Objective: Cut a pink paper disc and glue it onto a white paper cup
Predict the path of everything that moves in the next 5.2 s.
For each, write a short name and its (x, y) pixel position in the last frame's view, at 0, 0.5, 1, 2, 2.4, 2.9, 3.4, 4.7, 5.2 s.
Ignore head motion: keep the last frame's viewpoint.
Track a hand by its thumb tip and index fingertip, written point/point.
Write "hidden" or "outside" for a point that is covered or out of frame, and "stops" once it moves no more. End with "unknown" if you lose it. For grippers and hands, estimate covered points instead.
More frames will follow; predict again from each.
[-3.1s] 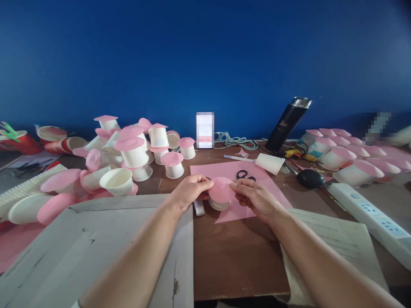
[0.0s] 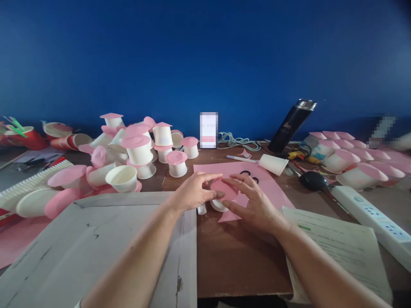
pink paper disc: (224, 188) (224, 189) (225, 189) (224, 189) (224, 189) (224, 189) (224, 190) (233, 178) (240, 175)
white paper cup: (220, 205) (219, 206) (220, 206) (220, 206) (223, 206) (224, 207) (225, 207) (225, 192) (232, 191)
left hand: (224, 194)/(224, 175) (225, 194)/(222, 176) (227, 196)/(225, 178) (221, 193)/(224, 180) (209, 203)/(222, 181) (208, 210)/(223, 181) (207, 210)/(224, 180) (204, 183)/(216, 155) (222, 181)/(237, 163)
right hand: (225, 202)/(223, 180) (225, 201)/(226, 179) (225, 201)/(225, 180) (225, 202)/(225, 178) (224, 209)/(228, 177) (224, 208)/(228, 179) (225, 208)/(227, 179) (226, 193)/(236, 171) (231, 190)/(234, 175)

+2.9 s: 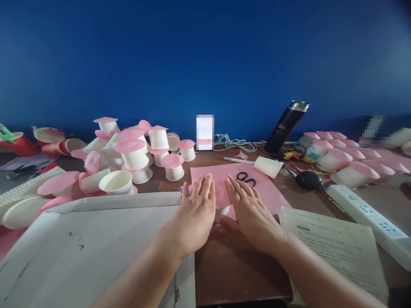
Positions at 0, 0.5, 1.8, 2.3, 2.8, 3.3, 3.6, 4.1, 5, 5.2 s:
pink paper disc: (221, 192) (221, 193) (229, 181) (236, 178) (236, 180) (240, 178) (240, 176) (237, 175) stops
white paper cup: (222, 210) (222, 210) (222, 195) (229, 194) (229, 195) hidden hidden hidden hidden (226, 191)
left hand: (205, 214)/(220, 184) (204, 215)/(221, 183) (200, 187)/(212, 159) (218, 185)/(233, 166) (220, 189)/(238, 172) (223, 194)/(246, 179) (226, 199)/(251, 182) (230, 202)/(256, 185) (222, 196)/(249, 179) (214, 189)/(231, 165)
right hand: (222, 211)/(225, 181) (223, 211)/(224, 182) (224, 196)/(233, 174) (228, 193)/(231, 178) (226, 196)/(232, 179) (230, 193)/(238, 177) (231, 192)/(238, 180) (231, 192)/(239, 184) (230, 191)/(239, 182) (230, 193)/(241, 173)

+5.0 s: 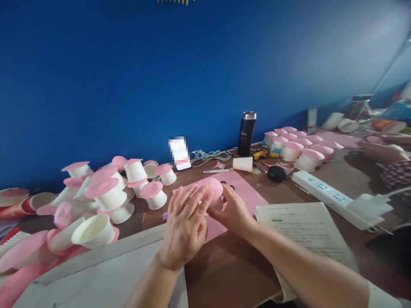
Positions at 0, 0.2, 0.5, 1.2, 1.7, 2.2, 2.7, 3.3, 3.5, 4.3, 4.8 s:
white paper cup: hidden (202, 206) (201, 206) hidden hidden hidden hidden hidden hidden (210, 203) (210, 203)
left hand: (198, 213)/(213, 191) (188, 209)/(192, 185) (187, 209)/(195, 188) (195, 210)/(210, 195) (197, 211)/(213, 193) (198, 210)/(213, 192) (197, 210)/(213, 191) (196, 210)/(213, 190) (196, 210)/(212, 188) stops
right hand: (207, 205)/(214, 194) (206, 207)/(212, 186) (207, 207)/(212, 185) (207, 204)/(214, 193) (207, 205)/(215, 196) (207, 204)/(214, 195) (207, 205)/(213, 196) (207, 204)/(214, 198) (207, 205)/(214, 196) stops

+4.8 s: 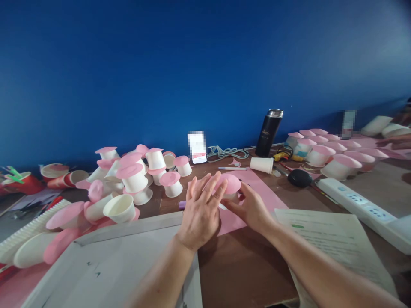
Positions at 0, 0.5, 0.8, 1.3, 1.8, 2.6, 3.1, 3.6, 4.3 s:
pink paper disc: (227, 184) (228, 183) (228, 184) (227, 184) (228, 183) (229, 183) (231, 174) (233, 176) (222, 181)
white paper cup: (227, 198) (228, 198) (228, 198) (227, 198) (227, 198) (225, 198) (230, 190) (229, 189) (224, 197)
left hand: (212, 202)/(230, 182) (212, 202)/(229, 181) (212, 203)/(227, 180) (212, 202)/(227, 179) (211, 202)/(224, 179) (205, 195)/(207, 171) (208, 195)/(205, 172) (210, 195)/(213, 183) (226, 201)/(220, 190)
right hand: (223, 199)/(229, 190) (223, 198)/(230, 191) (223, 198)/(230, 191) (223, 198)/(230, 190) (223, 198)/(230, 191) (223, 198)/(229, 189) (237, 182)/(227, 187) (232, 185)/(227, 190) (226, 195)/(221, 189)

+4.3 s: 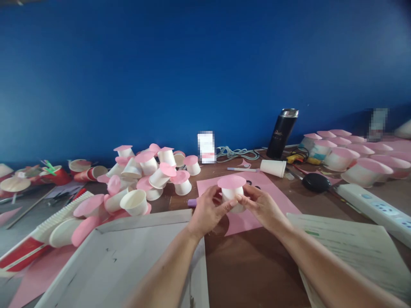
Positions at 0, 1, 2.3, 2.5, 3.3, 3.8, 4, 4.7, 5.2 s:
pink paper disc: (231, 181) hidden hidden (136, 140) stops
white paper cup: (233, 198) hidden hidden (142, 151) stops
white and purple glue stick: hidden (205, 215) (205, 215) (205, 215) (205, 215) (205, 215) (205, 216) (214, 199) (225, 192)
right hand: (236, 195)/(231, 190) (229, 204)/(226, 202) (232, 214)/(227, 210) (232, 212)/(227, 209) (237, 196)/(236, 203) (236, 198)/(233, 202) (235, 199)/(232, 203) (233, 198)/(229, 200) (229, 202)/(224, 192)

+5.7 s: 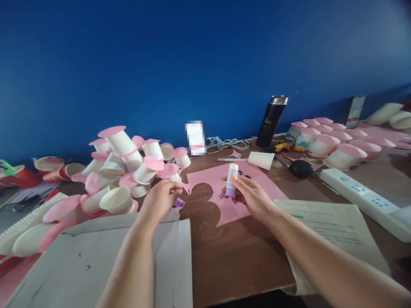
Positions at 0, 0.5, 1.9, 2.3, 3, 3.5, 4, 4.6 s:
white and purple glue stick: (232, 181) (234, 179) (234, 172) (279, 155) (282, 155) (283, 155) (258, 167) (250, 173)
purple glue cap: (179, 203) (173, 204) (195, 189) (188, 194) (186, 193) stops
white paper cup: (261, 159) (261, 159) (261, 159) (261, 159) (261, 159) (260, 158) (228, 161) (220, 170)
white paper cup: hidden hidden hidden hidden hidden hidden (241, 169) (232, 171)
left hand: (184, 190)/(185, 188) (183, 209)/(178, 204) (200, 191)/(199, 187) (189, 199)/(189, 197) (190, 202)/(186, 194) (191, 196)/(183, 184) (203, 189)/(203, 182) (209, 191)/(209, 192)
right hand: (232, 176)/(223, 179) (235, 174)/(233, 187) (234, 174)/(234, 179) (264, 157)/(266, 158) unknown

